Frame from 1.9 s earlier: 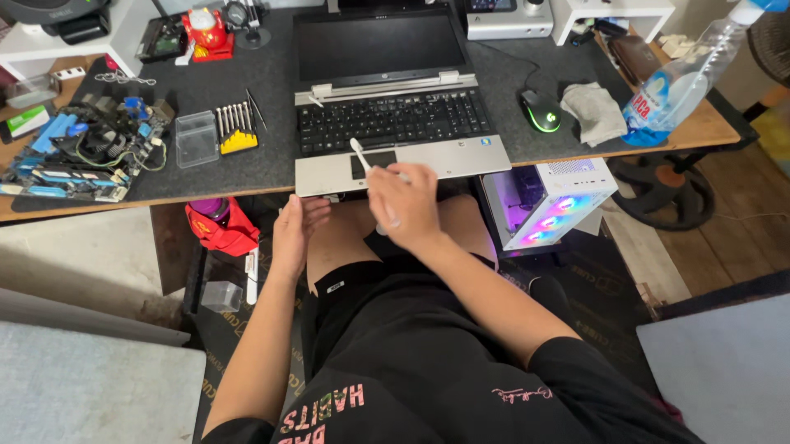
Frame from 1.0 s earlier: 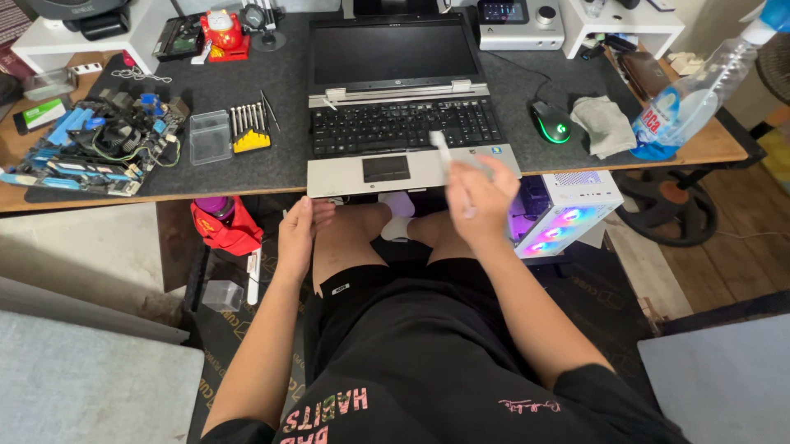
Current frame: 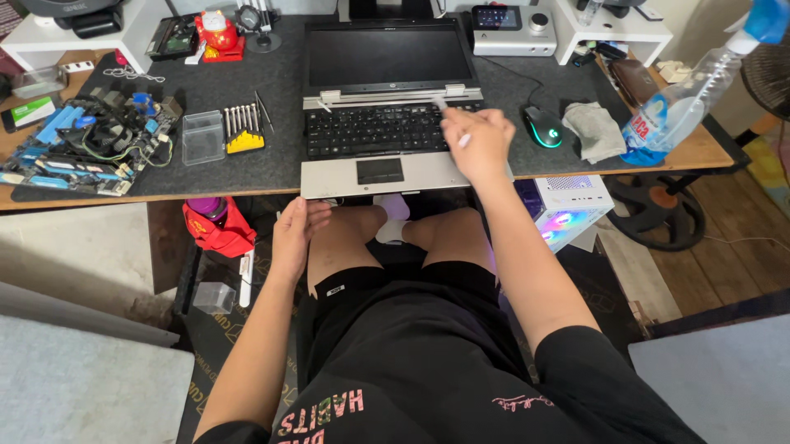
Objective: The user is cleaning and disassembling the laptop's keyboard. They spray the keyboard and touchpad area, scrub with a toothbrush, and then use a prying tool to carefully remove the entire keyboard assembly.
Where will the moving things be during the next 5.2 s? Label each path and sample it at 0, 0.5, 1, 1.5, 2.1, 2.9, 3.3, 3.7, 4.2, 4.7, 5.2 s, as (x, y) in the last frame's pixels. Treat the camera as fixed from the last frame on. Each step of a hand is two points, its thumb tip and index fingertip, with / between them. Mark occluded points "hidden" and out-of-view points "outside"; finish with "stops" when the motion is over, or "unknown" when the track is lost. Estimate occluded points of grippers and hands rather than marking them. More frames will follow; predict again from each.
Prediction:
white toothbrush: (451, 118) (473, 91) (472, 94) (435, 105) (412, 107) (345, 120) (462, 106) (482, 93) (443, 99) (405, 109) (377, 110)
black laptop keyboard: (397, 128) (397, 128) (404, 143) stops
left hand: (301, 203)/(322, 204) (300, 194)/(325, 197) (348, 224)/(361, 216) (344, 224)/(359, 224) (339, 226)/(357, 228) (342, 226)/(359, 225) (342, 227)/(360, 227) (341, 228)/(360, 227) (345, 229)/(364, 224) (342, 227)/(359, 232) (341, 227)/(359, 232)
right hand: (444, 121)/(442, 112) (464, 90)/(469, 87) (481, 119)/(487, 90) (443, 115)/(445, 116) (413, 121)/(415, 124) (366, 141)/(363, 141) (465, 117)/(459, 108) (486, 111)/(478, 102) (455, 118)/(452, 115) (418, 126)/(422, 126) (389, 129)/(388, 132)

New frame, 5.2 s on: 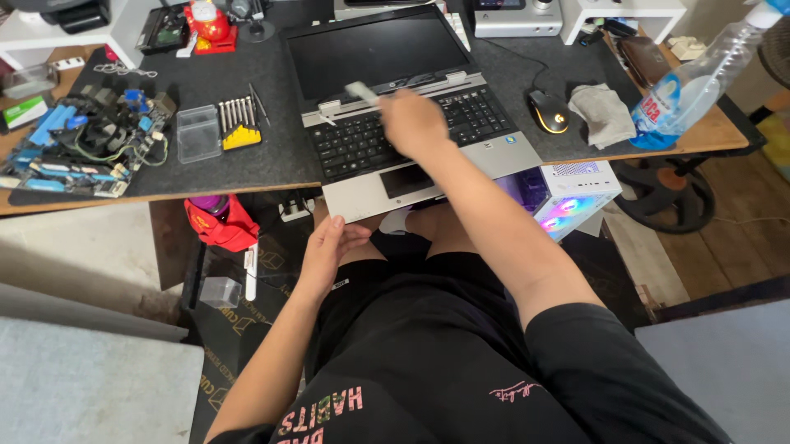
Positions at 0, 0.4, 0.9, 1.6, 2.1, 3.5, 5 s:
white toothbrush: (375, 101) (338, 111) (406, 81) (476, 74) (377, 100) (457, 108) (342, 150)
right hand: (387, 120)/(386, 123) (348, 120)/(339, 108) (423, 106)/(413, 92) (489, 95)/(482, 87) (387, 115)/(391, 106) (468, 122)/(467, 119) (357, 164)/(343, 158)

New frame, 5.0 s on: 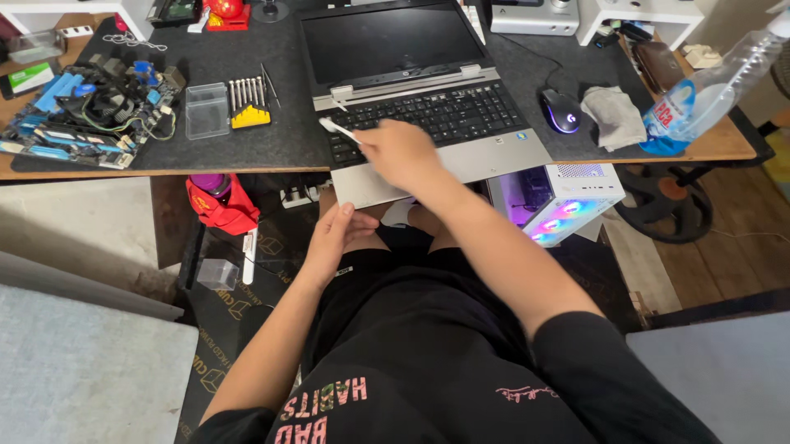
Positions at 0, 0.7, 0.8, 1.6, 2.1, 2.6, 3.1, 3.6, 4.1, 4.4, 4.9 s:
white toothbrush: (352, 137) (358, 175) (395, 185) (475, 181) (524, 139) (542, 120) (522, 121) stops
metal tweezers (prying tool): (269, 84) (269, 84) (269, 84) (269, 84) (269, 84) (269, 84) (269, 84) (269, 84) (269, 84) (269, 84) (297, 60)
left hand: (349, 210)/(369, 217) (352, 211)/(369, 222) (352, 212)/(370, 221) (350, 211)/(368, 223) (343, 205)/(358, 217) (321, 202)/(335, 212) (324, 205)/(333, 225) (324, 205)/(326, 211) (245, 113)/(242, 122) (287, 108)/(271, 101) (293, 91)/(288, 100)
right hand: (366, 152)/(353, 145) (386, 203)/(366, 186) (420, 212)/(406, 205) (483, 205)/(481, 202) (531, 168)/(523, 166) (530, 143)/(534, 128) (639, 94)/(637, 84) (574, 110)/(575, 108) (531, 139)/(529, 136) (518, 174)/(514, 170) (511, 149)/(505, 139)

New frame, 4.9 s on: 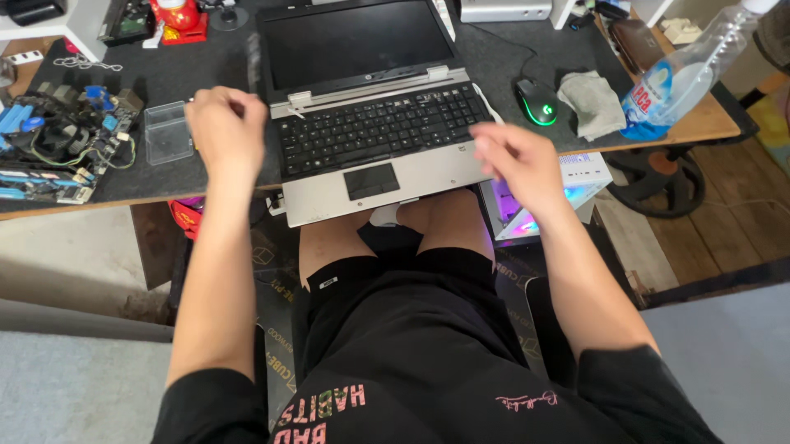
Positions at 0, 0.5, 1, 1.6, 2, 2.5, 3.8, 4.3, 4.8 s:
black laptop keyboard: (381, 128) (381, 128) (381, 128) (381, 128) (381, 128) (381, 128) (383, 129) (385, 121) (225, 66)
metal tweezers (prying tool): (254, 72) (415, 155) (397, 99) (335, 78) (332, 80) (324, 78) (490, 45) (515, 43) (566, 69)
left hand: (254, 104)/(249, 114) (380, 191)/(374, 192) (294, 133)/(294, 131) (285, 132)/(293, 121) (288, 119)/(299, 121) (291, 106)/(286, 112) (318, 107)/(301, 131) (310, 110)/(312, 117) (163, 87)/(161, 84)
right hand: (485, 148)/(478, 137) (428, 154)/(422, 141) (393, 106)/(391, 103) (324, 81)/(325, 85) (322, 83)/(328, 91) (315, 84)/(322, 91) (482, 50)/(491, 49) (516, 39)/(519, 49) (579, 64)/(576, 82)

